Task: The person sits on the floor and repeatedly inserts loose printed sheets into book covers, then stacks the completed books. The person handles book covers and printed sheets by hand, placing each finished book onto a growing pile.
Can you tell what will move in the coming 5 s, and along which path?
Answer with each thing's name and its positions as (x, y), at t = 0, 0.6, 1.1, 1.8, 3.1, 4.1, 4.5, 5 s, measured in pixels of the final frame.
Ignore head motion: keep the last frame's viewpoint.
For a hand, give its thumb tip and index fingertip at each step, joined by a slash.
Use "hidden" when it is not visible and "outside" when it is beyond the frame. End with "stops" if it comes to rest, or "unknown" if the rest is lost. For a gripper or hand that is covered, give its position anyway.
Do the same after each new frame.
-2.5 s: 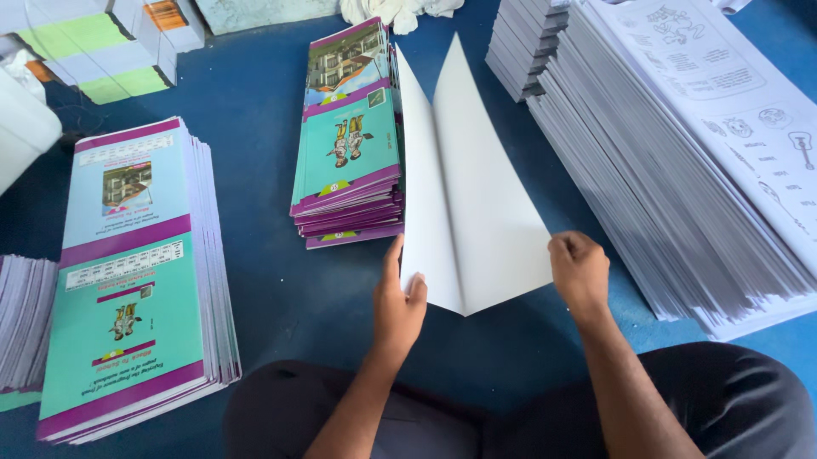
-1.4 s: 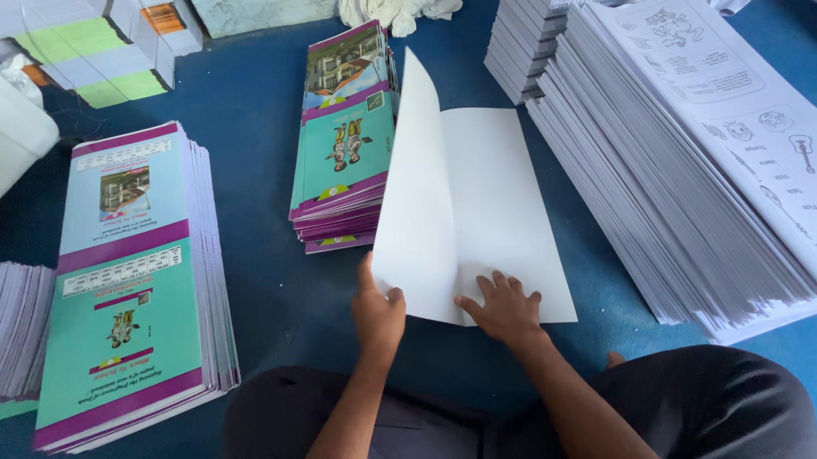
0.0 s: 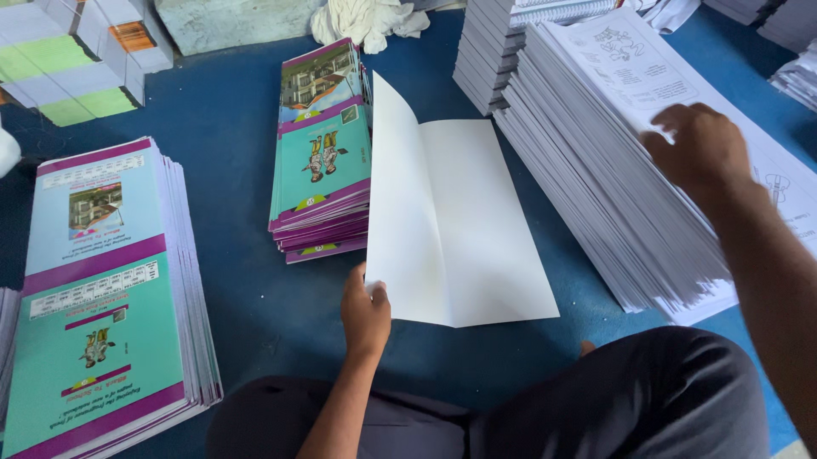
teal and purple book cover: (440, 217) (439, 215) (439, 214) (438, 216) (440, 215) (418, 224) (426, 220) (421, 217)
bunch of white printed sheets: (677, 128) (675, 135) (675, 135) (679, 137) (664, 147) (509, 192) (488, 204) (481, 209)
right hand: (645, 139)/(658, 125) (669, 184)/(683, 157) (652, 153)/(663, 142) (660, 163)/(719, 178) (688, 172)/(706, 185) (539, 214)/(545, 206) (512, 225)/(513, 213) (508, 228)/(509, 214)

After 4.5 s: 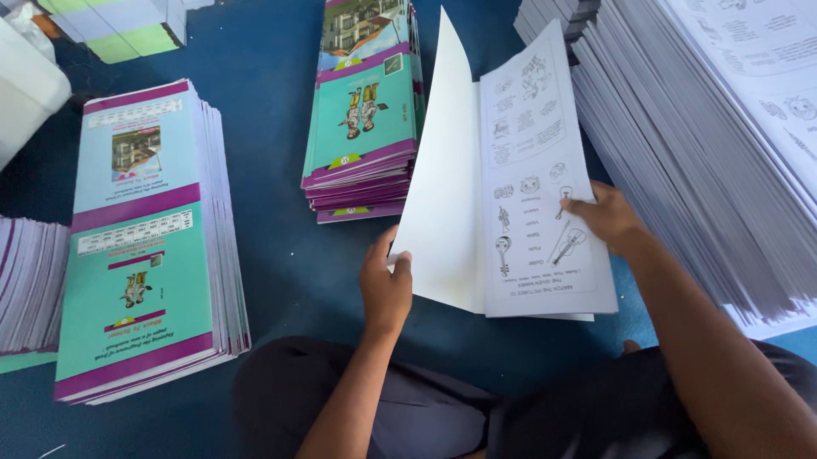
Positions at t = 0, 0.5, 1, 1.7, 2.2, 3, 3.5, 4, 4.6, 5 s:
teal and purple book cover: (466, 191) (462, 188) (462, 188) (497, 179) (530, 178) (523, 189) (530, 184) (534, 184) (540, 185) (541, 179)
left hand: (407, 254)/(400, 227) (406, 255)/(400, 227) (408, 255)/(402, 227) (436, 250)/(471, 248) (490, 307)/(492, 291) (482, 276)/(483, 271) (481, 274)/(489, 264) (486, 285)/(493, 273) (483, 281)/(485, 277) (483, 282)/(482, 277)
right hand: (563, 204)/(566, 191) (558, 207)/(561, 191) (557, 208)/(561, 195) (551, 209)/(552, 200) (588, 175)/(565, 205) (549, 229)/(558, 225) (566, 202)/(568, 215) (562, 193)/(564, 183) (563, 193)/(575, 178) (562, 189)/(568, 174)

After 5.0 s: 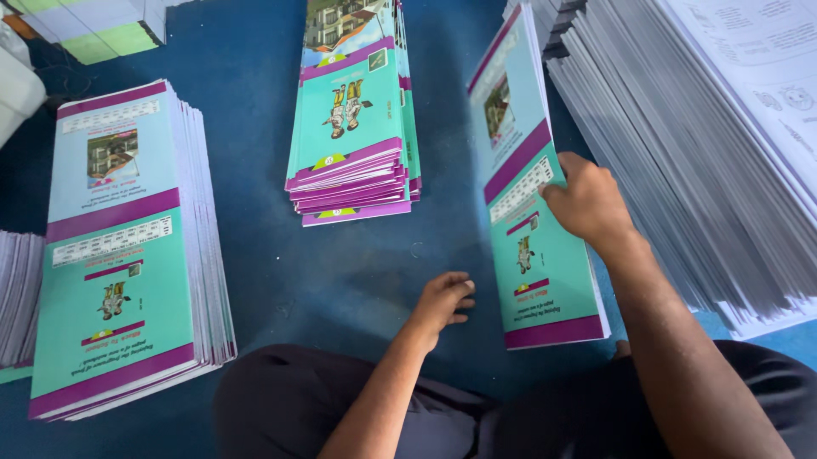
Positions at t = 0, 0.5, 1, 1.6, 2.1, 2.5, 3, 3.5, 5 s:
teal and purple book cover: (526, 179) (519, 132) (522, 130) (546, 132) (545, 129) (500, 122) (340, 111) (145, 163) (101, 235)
left hand: (470, 283)/(470, 278) (470, 190)/(475, 181) (466, 164)/(460, 138) (483, 198)/(479, 177) (482, 201)/(485, 185) (446, 186)/(446, 172) (286, 142)/(275, 113) (89, 180)/(69, 146) (70, 264)/(45, 260)
right hand: (547, 188)/(553, 172) (567, 160)/(564, 134) (566, 175)/(582, 131) (574, 179)/(592, 131) (570, 184)/(576, 152) (536, 211)/(529, 184) (414, 222)/(414, 181) (237, 257)/(230, 209) (158, 295)/(163, 270)

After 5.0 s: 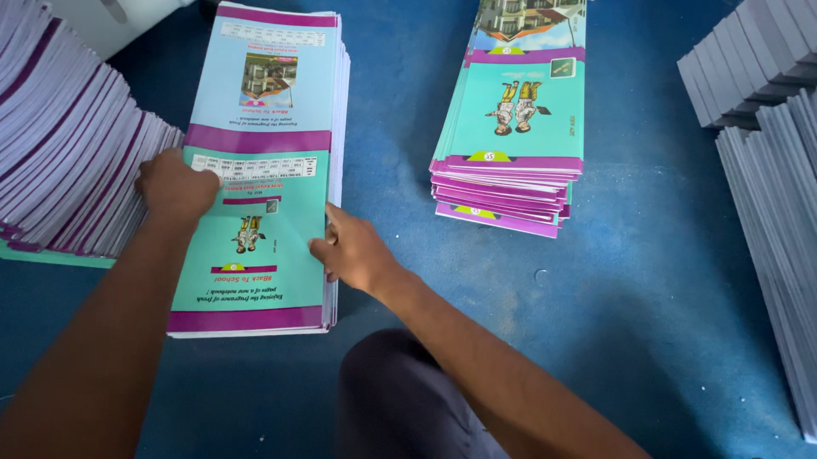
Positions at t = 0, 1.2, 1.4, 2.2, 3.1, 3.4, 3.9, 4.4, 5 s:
teal and purple book cover: (523, 64) (523, 64) (523, 64) (523, 64) (523, 64) (523, 64) (523, 64) (523, 76) (524, 121)
left hand: (216, 177)/(192, 164) (224, 178)/(209, 164) (227, 182)/(185, 148) (460, 212)/(473, 203) (503, 274)/(498, 276) (497, 273)/(491, 270) (527, 253)/(531, 222) (572, 211)/(567, 153) (572, 252)/(590, 230)
right hand: (312, 244)/(315, 218) (315, 248)/(337, 206) (315, 247)/(338, 217) (477, 255)/(492, 227) (653, 316)/(656, 304) (642, 311)/(650, 302) (622, 315)/(634, 304) (623, 320)/(635, 307) (622, 324)/(634, 311)

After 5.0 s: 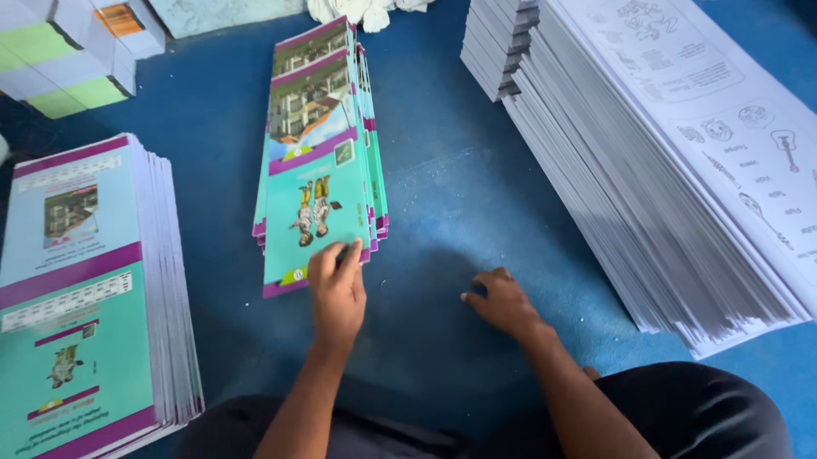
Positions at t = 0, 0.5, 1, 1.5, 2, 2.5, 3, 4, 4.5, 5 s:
teal and purple book cover: (313, 159) (322, 179) (318, 180) (327, 188) (343, 194) (344, 192) (350, 193) (397, 200) (412, 205) (422, 204)
left hand: (359, 262)/(360, 240) (368, 304)/(368, 279) (359, 298)/(357, 269) (394, 307)/(391, 281) (428, 324)/(421, 293) (321, 297)/(321, 298) (326, 310)/(340, 303) (433, 288)/(432, 277) (429, 288)/(436, 282) (430, 283)/(443, 286)
right hand: (465, 296)/(476, 279) (469, 312)/(479, 295) (467, 316)/(476, 295) (457, 301)/(456, 296) (428, 316)/(416, 320) (439, 302)/(428, 315) (445, 307)/(443, 310) (447, 294)/(438, 293) (476, 273)/(464, 273) (488, 271)/(470, 270)

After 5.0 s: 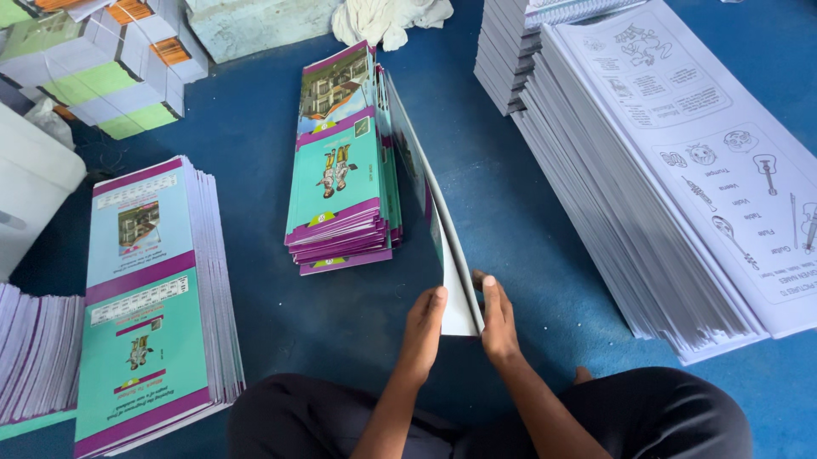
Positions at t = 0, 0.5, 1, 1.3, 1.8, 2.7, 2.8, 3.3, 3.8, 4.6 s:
teal and purple book cover: (437, 214) (447, 233) (447, 238) (459, 237) (463, 239) (459, 250) stops
left hand: (439, 289)/(453, 291) (398, 294)/(403, 293) (371, 306)/(375, 304) (378, 302)/(379, 300) (387, 298)/(389, 295) (384, 309)/(385, 304) (385, 308)/(387, 303) (390, 307)/(395, 303) stops
right hand: (491, 279)/(478, 276) (521, 265)/(510, 258) (548, 283)/(548, 274) (569, 288)/(579, 274) (477, 298)/(493, 263) (488, 297)/(504, 271) (499, 281)/(513, 254) (643, 180)/(659, 159) (683, 198)/(696, 192) (651, 188)/(671, 182)

